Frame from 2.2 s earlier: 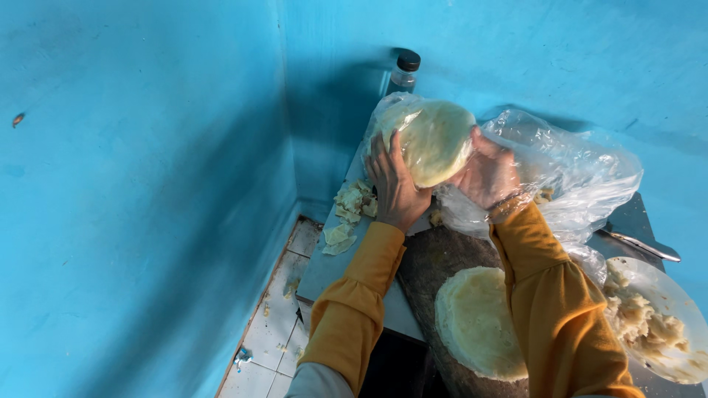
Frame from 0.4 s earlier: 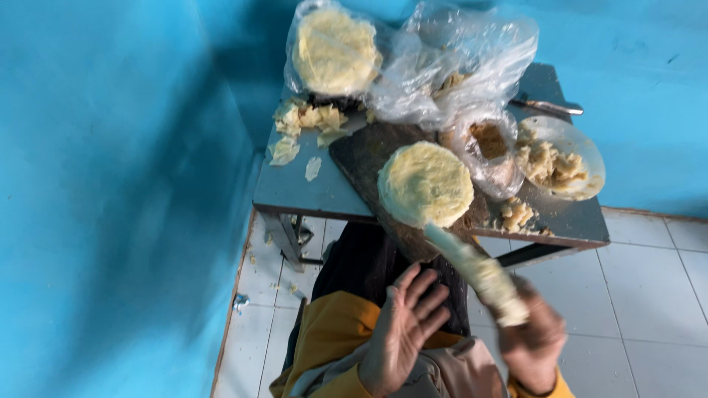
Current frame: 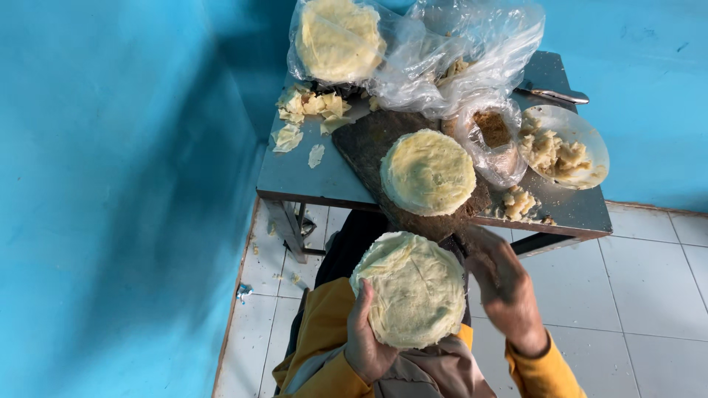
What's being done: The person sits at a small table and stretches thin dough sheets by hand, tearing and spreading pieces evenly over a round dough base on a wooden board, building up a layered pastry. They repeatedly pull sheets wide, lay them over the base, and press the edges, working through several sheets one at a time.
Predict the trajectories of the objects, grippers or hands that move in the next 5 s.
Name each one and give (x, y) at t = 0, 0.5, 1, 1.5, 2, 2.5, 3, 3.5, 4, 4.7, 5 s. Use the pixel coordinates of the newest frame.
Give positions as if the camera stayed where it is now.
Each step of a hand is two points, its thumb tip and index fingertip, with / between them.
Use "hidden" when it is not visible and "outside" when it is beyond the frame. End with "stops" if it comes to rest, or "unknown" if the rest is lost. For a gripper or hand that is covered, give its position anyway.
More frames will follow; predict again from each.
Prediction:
stack of round dough sheets: (410, 290) (408, 277) (421, 305) (423, 309) (421, 309) (401, 285) (342, 183) (328, 145) stops
thin dough sheets: hidden hidden hidden hidden hidden (430, 282) (506, 292) (493, 259) (460, 287) (469, 288) (477, 289)
left hand: (360, 280)/(398, 267) (363, 272)/(400, 256) (402, 291)/(422, 277) (418, 303)/(423, 286) (404, 286)/(425, 281) (398, 293)/(410, 279) (305, 194)/(309, 176) (379, 205)/(385, 176) (435, 266)/(448, 253) (432, 277)/(433, 255) (457, 304)/(452, 267)
right hand: (473, 264)/(474, 233) (430, 271)/(435, 229) (434, 293)/(431, 269) (440, 298)/(436, 284) (459, 317)/(442, 314) (435, 295)/(432, 279) (531, 283)/(524, 260) (515, 259)/(510, 239) (479, 282)/(470, 258) (493, 282)/(485, 265) (498, 282)/(487, 266)

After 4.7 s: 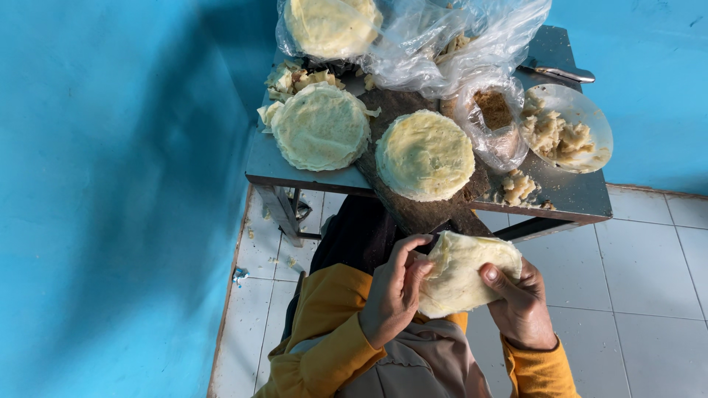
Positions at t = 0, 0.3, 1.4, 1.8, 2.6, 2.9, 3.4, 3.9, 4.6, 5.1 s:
thin dough sheets: (465, 274) (473, 274) (464, 285) (436, 292) (428, 267) (423, 267) (426, 271) (426, 272) (421, 270) (427, 273)
left hand: (428, 263)/(429, 240) (453, 291)/(448, 253) (428, 269)/(434, 276) (438, 285)/(441, 283) (436, 287)/(435, 279) (435, 288)/(434, 286) (439, 291)/(436, 285) (438, 289)/(437, 283) (441, 291)/(440, 289) (443, 293)/(431, 282)
right hand: (490, 268)/(481, 250) (495, 267)/(484, 251) (494, 272)/(480, 261) (470, 278)/(482, 268) (452, 296)/(451, 284) (448, 298)/(452, 286) (446, 299)/(449, 285) (448, 299)/(449, 287) (451, 297)/(449, 288) (459, 299)/(453, 291)

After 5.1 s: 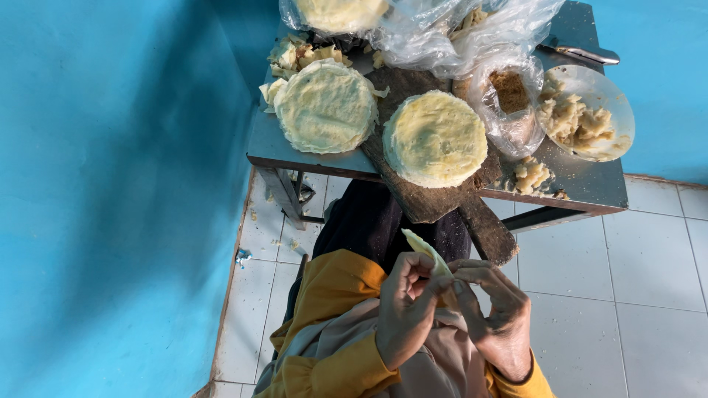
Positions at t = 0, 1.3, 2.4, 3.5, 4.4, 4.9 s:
thin dough sheets: (431, 261) (424, 266) (392, 275) (388, 173) (388, 188) (429, 206)
thin round dough sheet: hidden hidden (507, 235) (440, 139) stops
left hand: (447, 281)/(435, 270) (405, 251)/(415, 267) (425, 237)/(429, 205) (412, 120)/(409, 121) (403, 141)/(402, 136) (430, 162)/(439, 158)
right hand: (463, 288)/(457, 280) (445, 265)/(445, 259) (511, 216)/(493, 199) (451, 109)/(446, 108) (461, 123)/(466, 110) (449, 227)/(442, 198)

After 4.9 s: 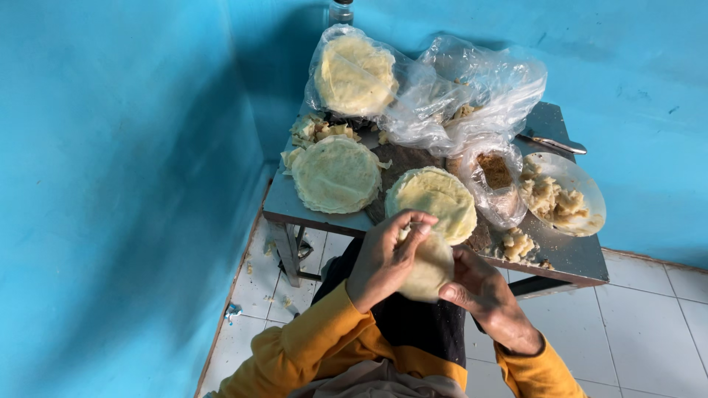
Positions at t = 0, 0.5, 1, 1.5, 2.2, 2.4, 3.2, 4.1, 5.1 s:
thin dough sheets: (425, 268) (460, 300) (440, 282) (411, 296) (424, 297) (423, 306) (425, 312) (376, 305) (383, 217)
thin round dough sheet: hidden hidden hidden hidden hidden hidden hidden (481, 307) (434, 204)
left hand: (426, 226)/(434, 223) (441, 311)/(450, 288) (438, 325)/(445, 287) (434, 307)/(438, 306) (433, 313)/(426, 313) (426, 308)/(424, 308) (419, 303)/(429, 303) (345, 277)/(358, 270) (417, 186)/(408, 192)
right hand: (444, 289)/(437, 261) (490, 271)/(488, 260) (450, 307)/(452, 281) (443, 324)/(439, 302) (443, 325)/(448, 313) (455, 321)/(464, 304) (439, 317)/(437, 300) (509, 289)/(502, 276) (451, 178)/(451, 179)

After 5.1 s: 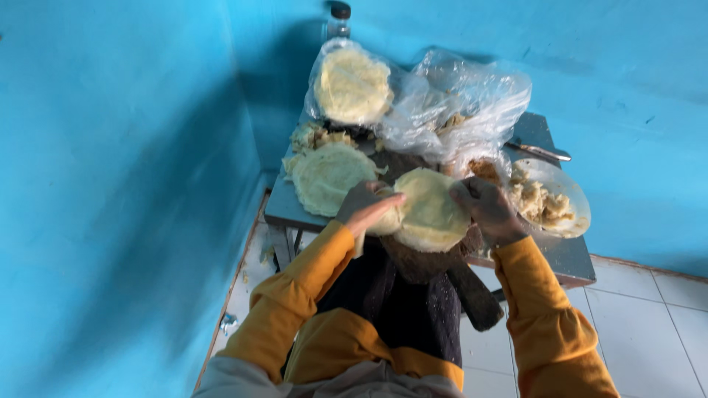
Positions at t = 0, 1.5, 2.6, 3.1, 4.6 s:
thin dough sheets: (379, 221) (375, 232) (420, 284) (439, 301) (432, 311)
left hand: (412, 191)/(404, 197) (390, 200)/(388, 205) (440, 256)/(434, 250) (432, 289)/(435, 292) (428, 309)/(428, 303)
right hand: (444, 183)/(445, 185) (447, 195)/(445, 186) (461, 260)/(456, 251) (470, 276)/(480, 254) (448, 299)/(448, 295)

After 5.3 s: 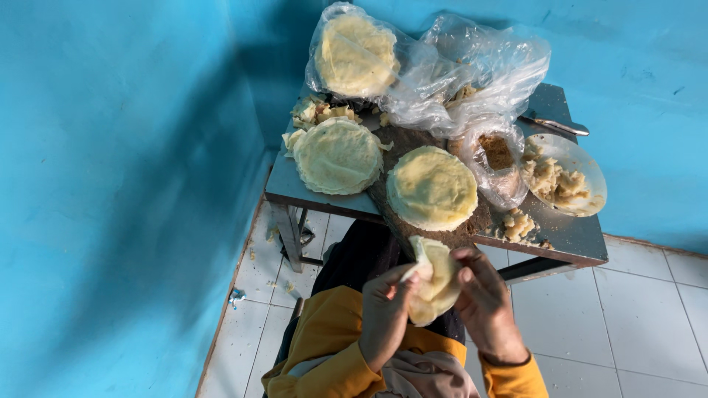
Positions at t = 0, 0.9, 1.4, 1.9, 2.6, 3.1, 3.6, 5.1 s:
thin dough sheets: (431, 281) (440, 280) (365, 268) (399, 295) (376, 217) (383, 200) (440, 249) (434, 256)
thin round dough sheet: hidden hidden (510, 269) (446, 254) (434, 188) (432, 188) (432, 180) (432, 180)
left hand: (415, 278)/(427, 272) (412, 267)/(422, 265) (356, 246)/(362, 241) (413, 258)/(414, 265) (413, 168)/(408, 170) (417, 174)/(402, 176) (435, 236)/(440, 213) (429, 218)/(436, 222)
right hand: (464, 274)/(456, 258) (455, 285)/(458, 260) (527, 249)/(516, 244) (468, 236)/(459, 230) (460, 171)/(457, 160) (465, 190)/(474, 164) (466, 242)/(464, 229) (471, 256)/(468, 249)

